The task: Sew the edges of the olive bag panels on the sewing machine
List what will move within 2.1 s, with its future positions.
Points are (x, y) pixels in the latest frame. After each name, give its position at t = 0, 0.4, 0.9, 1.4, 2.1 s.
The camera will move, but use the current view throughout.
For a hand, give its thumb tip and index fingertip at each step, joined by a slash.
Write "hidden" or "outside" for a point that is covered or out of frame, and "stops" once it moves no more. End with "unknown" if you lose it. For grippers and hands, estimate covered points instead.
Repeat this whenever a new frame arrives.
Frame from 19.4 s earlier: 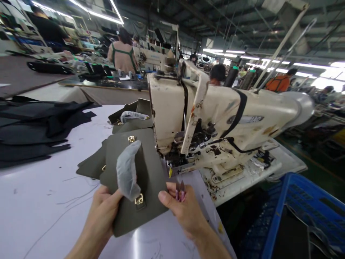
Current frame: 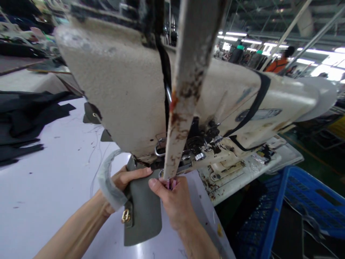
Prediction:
olive bag panel with wrapped handle: (141, 201) (146, 196) (149, 196) (148, 196) (147, 198)
pink thread snips: (171, 184) (175, 184) (177, 183) (177, 183) (183, 189)
right hand: (150, 182)/(164, 195) (156, 181)/(156, 192) (157, 181)/(159, 191) (156, 179)/(157, 190) (162, 188)/(159, 178)

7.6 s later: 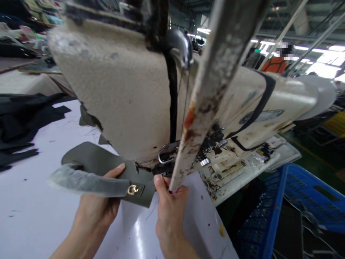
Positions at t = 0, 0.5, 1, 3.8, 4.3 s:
olive bag panel with wrapped handle: (108, 175) (110, 211) (101, 218) (96, 199) (95, 211)
pink thread snips: hidden (181, 183) (182, 184) (167, 190) (168, 189)
left hand: (127, 164)/(127, 160) (132, 202)/(129, 191) (146, 208)/(139, 177) unknown
right hand: (159, 176)/(157, 192) (165, 185)/(175, 198) (167, 185)/(173, 201) (155, 175)/(144, 185) (156, 172)/(140, 189)

